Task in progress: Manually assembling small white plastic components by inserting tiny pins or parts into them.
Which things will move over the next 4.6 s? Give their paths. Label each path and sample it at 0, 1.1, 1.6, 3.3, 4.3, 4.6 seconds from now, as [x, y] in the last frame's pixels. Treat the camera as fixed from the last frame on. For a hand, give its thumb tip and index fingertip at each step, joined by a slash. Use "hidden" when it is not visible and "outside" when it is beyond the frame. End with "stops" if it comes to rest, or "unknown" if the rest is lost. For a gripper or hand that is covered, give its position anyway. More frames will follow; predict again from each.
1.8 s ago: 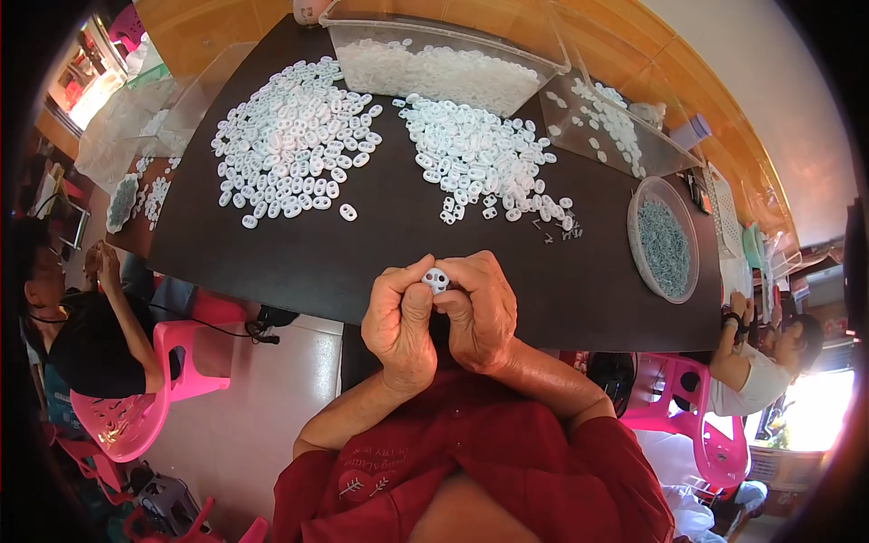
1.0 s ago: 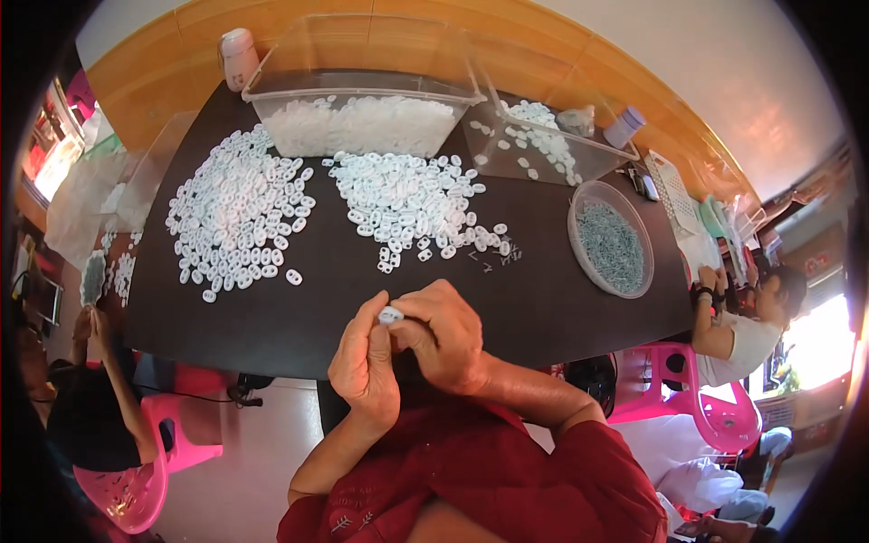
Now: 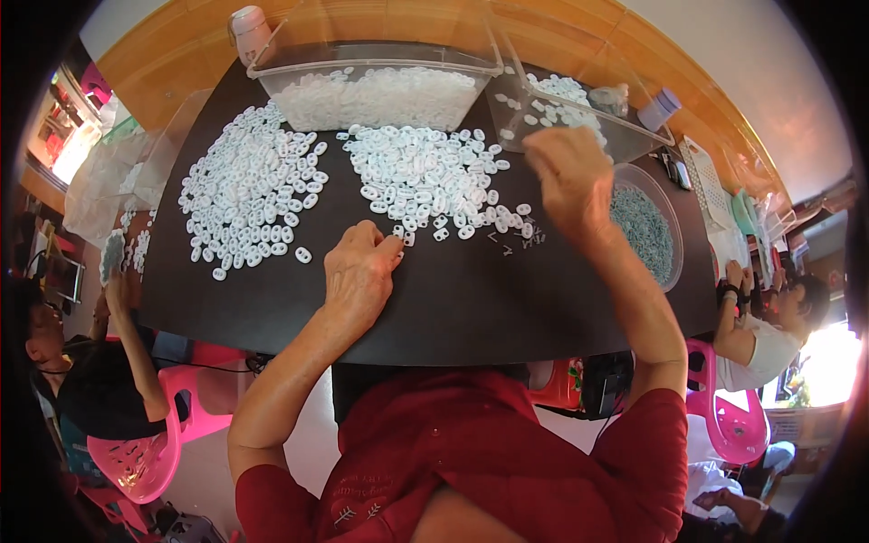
small white plastic insert: hidden [390, 273] [402, 268] [405, 288] [396, 285] [386, 286]
tiny metal spring: hidden hidden [452, 254] hidden [406, 283] [399, 290]
left hand: [394, 255]/[396, 248] [394, 275]/[391, 274] [406, 268]/[406, 267] [409, 291]/[410, 286] [398, 287]/[403, 280] [389, 288]/[393, 282]
right hand: [537, 156]/[534, 146] [492, 242]/[498, 244] [460, 255]/[458, 240] [420, 292]/[418, 279] [414, 285]/[413, 285] [460, 258]/[458, 251]

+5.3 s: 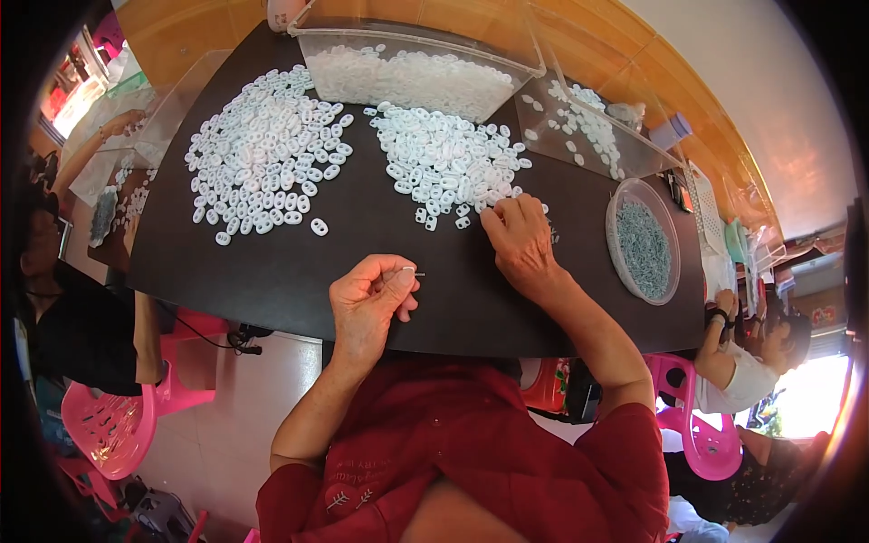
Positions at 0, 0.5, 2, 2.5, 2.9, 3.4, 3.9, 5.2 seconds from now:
small white plastic insert: [407, 269] [408, 269] [400, 268] [400, 267] [401, 264] [413, 273] [409, 280] [406, 291]
white oval two-hole shell: hidden hidden [417, 261] [409, 263] [411, 263] [411, 262] [408, 270] [406, 282]
right hand: [502, 229]/[488, 217] [486, 225]/[490, 224] [426, 255]/[417, 248] [420, 260]/[413, 254] [423, 263]/[415, 253] [426, 276]/[418, 250] [417, 285]/[415, 259] [406, 293]/[411, 269]

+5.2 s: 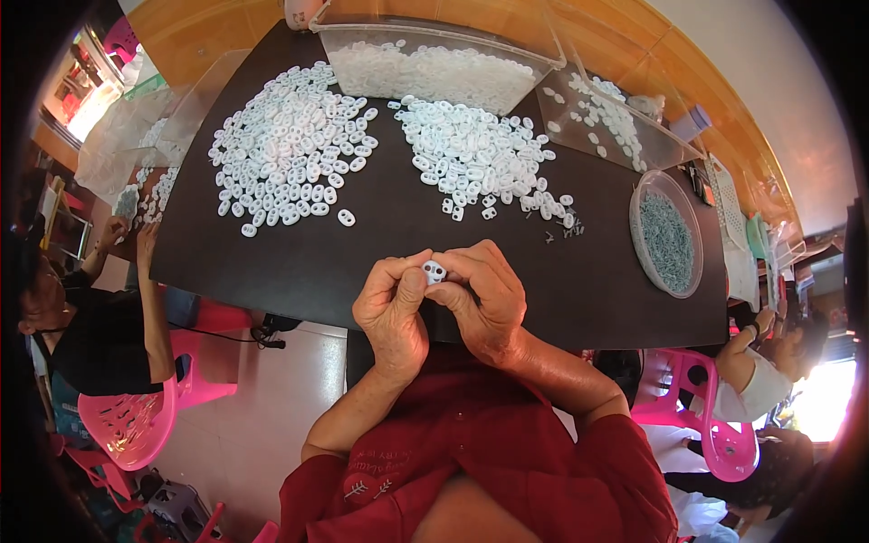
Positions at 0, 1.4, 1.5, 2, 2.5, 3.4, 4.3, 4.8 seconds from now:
small white plastic insert: [489, 213] [489, 213] [489, 213] [489, 213] [489, 213] hidden [464, 271] [462, 270]
left hand: [416, 272]/[424, 258] [411, 280]/[425, 272] [411, 287]/[425, 276] [423, 275]/[434, 268] [439, 267]/[439, 245] [458, 252]/[461, 242] [465, 275]/[468, 267] [463, 273]/[467, 268]
right hand: [433, 282]/[438, 257] [431, 290]/[439, 271] [433, 289]/[440, 272] [438, 275]/[449, 258] [649, 118]/[651, 110] [497, 220]/[498, 221] [558, 213]/[559, 207] [547, 208]/[554, 209]

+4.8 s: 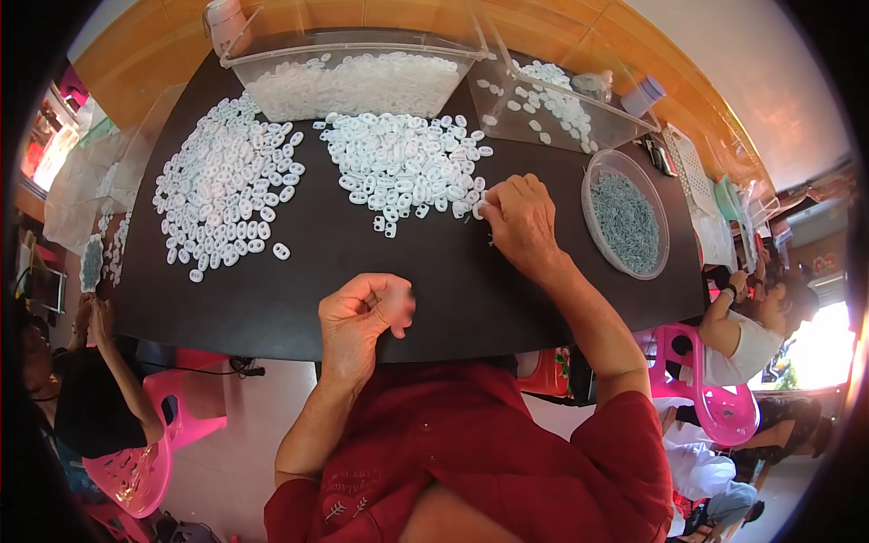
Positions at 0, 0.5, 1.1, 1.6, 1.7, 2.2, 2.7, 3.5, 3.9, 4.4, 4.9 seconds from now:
small white plastic insert: [398, 290] [396, 288] [389, 284] [390, 284] [386, 284] [390, 287] [385, 290] [374, 286] [364, 278] stops
tiny metal spring: hidden hidden hidden [406, 278] [402, 280] [404, 288] [396, 284] [385, 278] [379, 274] stops
left hand: [401, 292]/[405, 285] [399, 288]/[401, 287] [393, 284]/[395, 282] [393, 285]/[396, 277] [392, 284]/[394, 281] [394, 288]/[398, 286] [391, 290]/[393, 285] [379, 287]/[385, 278] [366, 279]/[371, 267] stops
right hand: [488, 207]/[496, 207] [472, 214]/[470, 207] [485, 222]/[475, 219] [421, 276]/[421, 264] [416, 278]/[414, 262] [411, 284]/[409, 268] [403, 285]/[401, 269] [393, 281]/[393, 267] [397, 457]/[376, 414] outside [435, 252]/[440, 246]

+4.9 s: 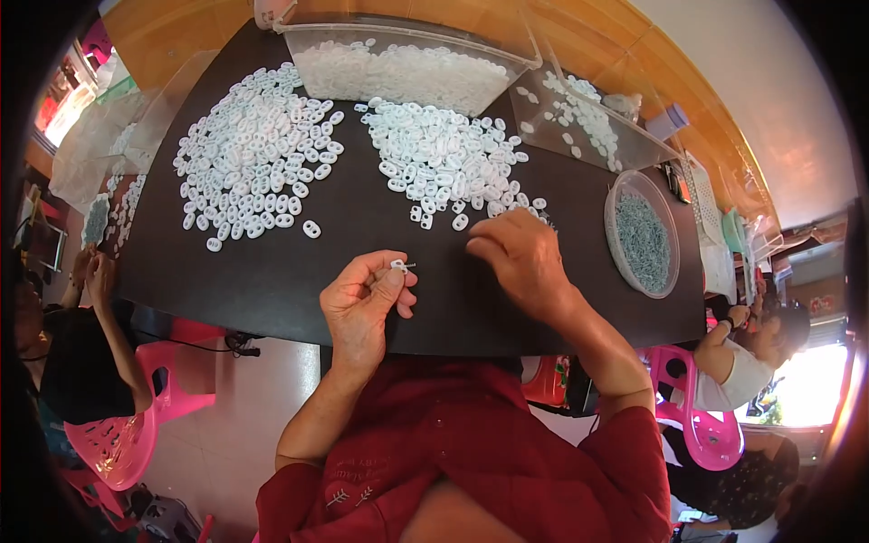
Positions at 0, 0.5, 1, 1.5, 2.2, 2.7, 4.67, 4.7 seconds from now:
white oval two-hole shell: [460, 221] [443, 241] [425, 263] [420, 255] [410, 253] hidden [401, 266] [402, 266]
right hand: [470, 248]/[476, 242] [460, 220]/[474, 220] [435, 252]/[428, 249] [432, 245]/[422, 246] [426, 246]/[416, 244] unknown

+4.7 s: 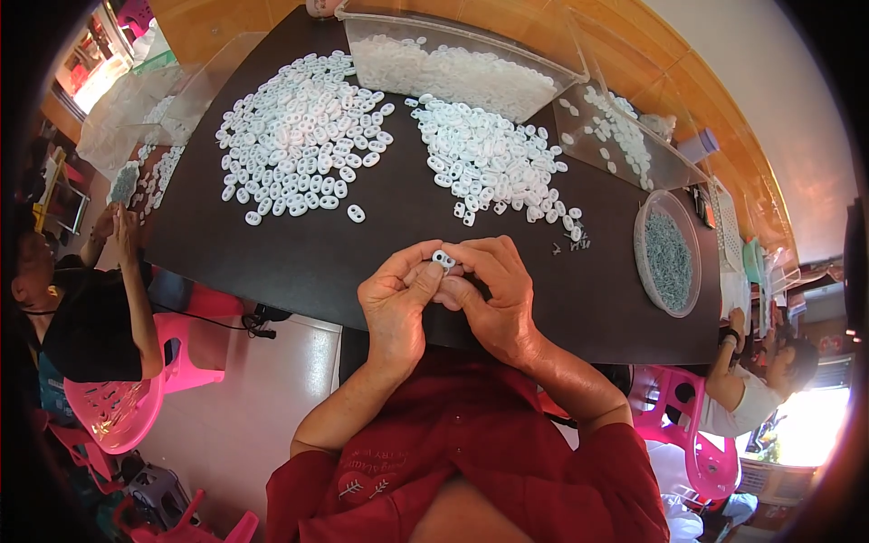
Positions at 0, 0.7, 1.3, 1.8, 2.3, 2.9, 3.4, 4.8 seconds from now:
white oval two-hole shell: [443, 259] [447, 264] [444, 277] [446, 276] [446, 286] [458, 281] [644, 58] hidden
left hand: [434, 262]/[439, 242] [431, 268]/[440, 249] [429, 279]/[440, 259] [424, 278]/[438, 264] [427, 291]/[439, 276] [434, 285]/[442, 267] [435, 240]/[440, 228] [430, 233]/[434, 227]
right hand: [453, 279]/[449, 251] [453, 280]/[456, 253] [449, 286]/[453, 261] [441, 292]/[454, 263] [444, 290]/[456, 272] [465, 279]/[476, 268] [648, 64]/[651, 60] [569, 229]/[571, 221]

